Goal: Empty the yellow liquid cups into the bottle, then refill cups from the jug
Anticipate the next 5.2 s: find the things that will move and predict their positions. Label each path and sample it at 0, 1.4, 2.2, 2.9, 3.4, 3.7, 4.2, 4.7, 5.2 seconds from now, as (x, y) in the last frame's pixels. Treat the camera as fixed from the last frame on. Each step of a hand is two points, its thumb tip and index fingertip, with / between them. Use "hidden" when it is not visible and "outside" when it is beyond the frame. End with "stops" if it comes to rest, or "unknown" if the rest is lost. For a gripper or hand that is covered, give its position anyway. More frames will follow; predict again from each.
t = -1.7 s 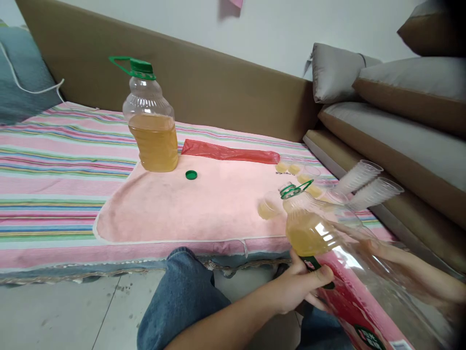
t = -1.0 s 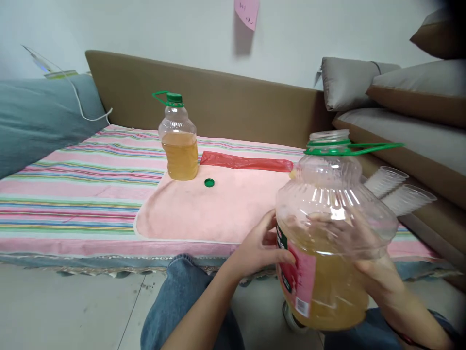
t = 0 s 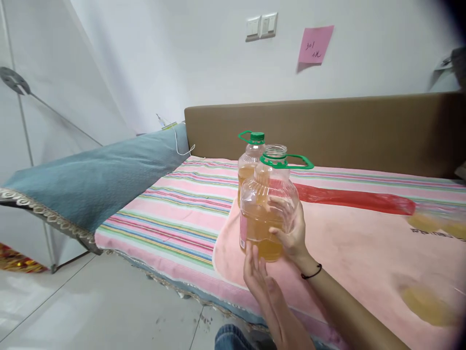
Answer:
open clear plastic jug with green handle: (268, 209) (251, 202) stops
clear plastic cup: (430, 299) (430, 299) outside outside (463, 222) (465, 228) stops
left hand: (265, 261)/(243, 241) (461, 314)/(418, 269) outside outside outside/(464, 209) outside unknown
right hand: (269, 227)/(289, 188) outside outside outside outside outside unknown

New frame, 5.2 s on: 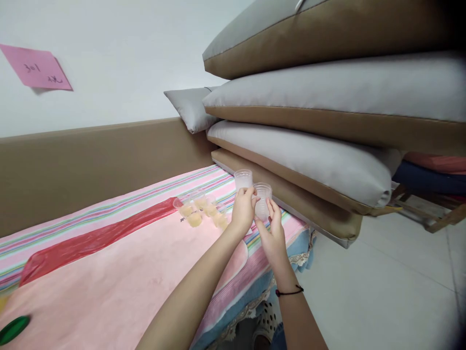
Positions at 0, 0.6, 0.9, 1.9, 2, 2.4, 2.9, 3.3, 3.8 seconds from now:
clear plastic cup: (263, 196) (263, 182) (246, 173) (124, 342) (125, 343) (133, 336) stops
left hand: (257, 198)/(259, 197) (257, 183)/(258, 181) (236, 178)/(236, 177) outside outside outside outside unknown
right hand: (257, 216)/(268, 198) (256, 216)/(268, 197) (255, 219)/(268, 200) outside/(146, 299) outside/(146, 300) outside/(150, 298) (125, 349)/(145, 297) outside unknown

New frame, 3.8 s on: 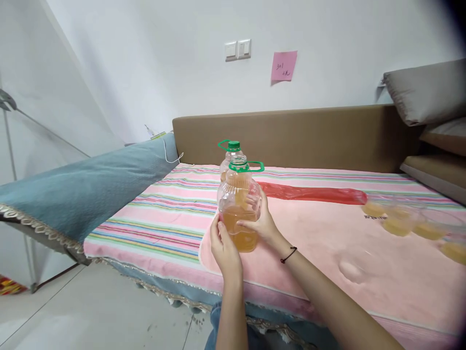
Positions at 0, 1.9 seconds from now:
open clear plastic jug with green handle: (240, 207) outside

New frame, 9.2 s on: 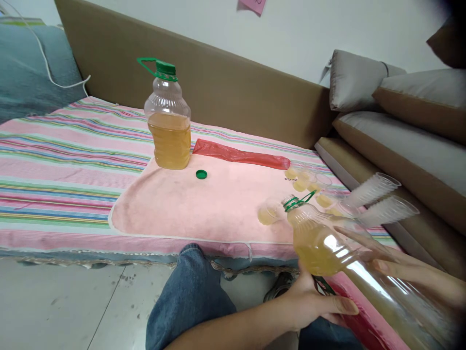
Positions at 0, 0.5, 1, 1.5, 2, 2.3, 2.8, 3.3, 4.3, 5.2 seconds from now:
open clear plastic jug with green handle: (360, 282) (358, 275) (343, 261) (249, 190) (176, 158) (170, 162) (166, 158) stops
clear plastic cup: (270, 211) (270, 211) (270, 211) (270, 211) (270, 211) (270, 211) (270, 211) (270, 211) (298, 196) (313, 186)
left hand: (368, 321)/(334, 262) (353, 294)/(320, 239) (325, 307)/(306, 224) (198, 206)/(198, 189) (154, 205)/(141, 192) (167, 207)/(154, 197) (169, 205)/(162, 192) (246, 211)/(242, 204) (310, 200)/(295, 177) (322, 191)/(308, 172)
right hand: (365, 256)/(340, 231) (360, 245)/(334, 223) (369, 264)/(346, 209) (245, 227)/(280, 161) (158, 168)/(198, 133) (151, 174)/(189, 137) (172, 174)/(205, 134) (304, 200)/(311, 181) (309, 220)/(310, 203) (335, 220)/(331, 208)

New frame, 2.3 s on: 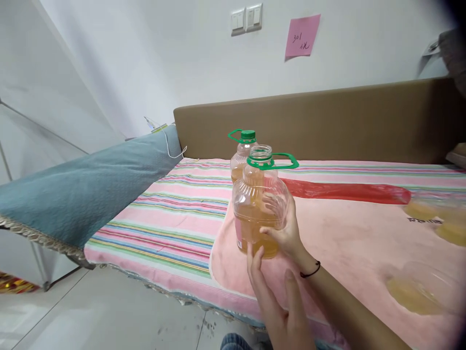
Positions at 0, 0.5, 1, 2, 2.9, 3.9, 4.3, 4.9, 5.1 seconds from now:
clear plastic cup: (422, 290) (422, 290) (422, 290) outside outside outside outside stops
left hand: (282, 268)/(260, 249) (292, 271)/(273, 249) (401, 289)/(383, 272) outside outside outside unknown
right hand: (260, 228)/(281, 183) (277, 226)/(300, 178) outside outside outside outside unknown

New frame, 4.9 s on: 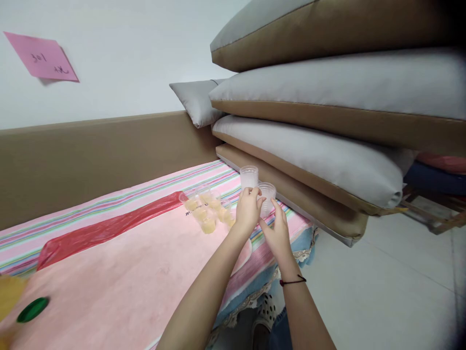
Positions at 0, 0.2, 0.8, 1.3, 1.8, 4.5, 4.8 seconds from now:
clear plastic cup: (267, 195) (266, 197) (265, 198) (267, 195) (267, 189) (149, 310) (149, 310)
left hand: (263, 199)/(263, 197) (262, 197)/(262, 195) (261, 196)/(263, 195) (260, 195)/(262, 195) (260, 187)/(262, 187) outside/(75, 340) outside
right hand: (261, 217)/(270, 199) (261, 218)/(268, 200) (260, 218)/(267, 201) (260, 219)/(269, 199) (261, 218)/(271, 200) (258, 230)/(279, 218) (227, 265)/(257, 237)

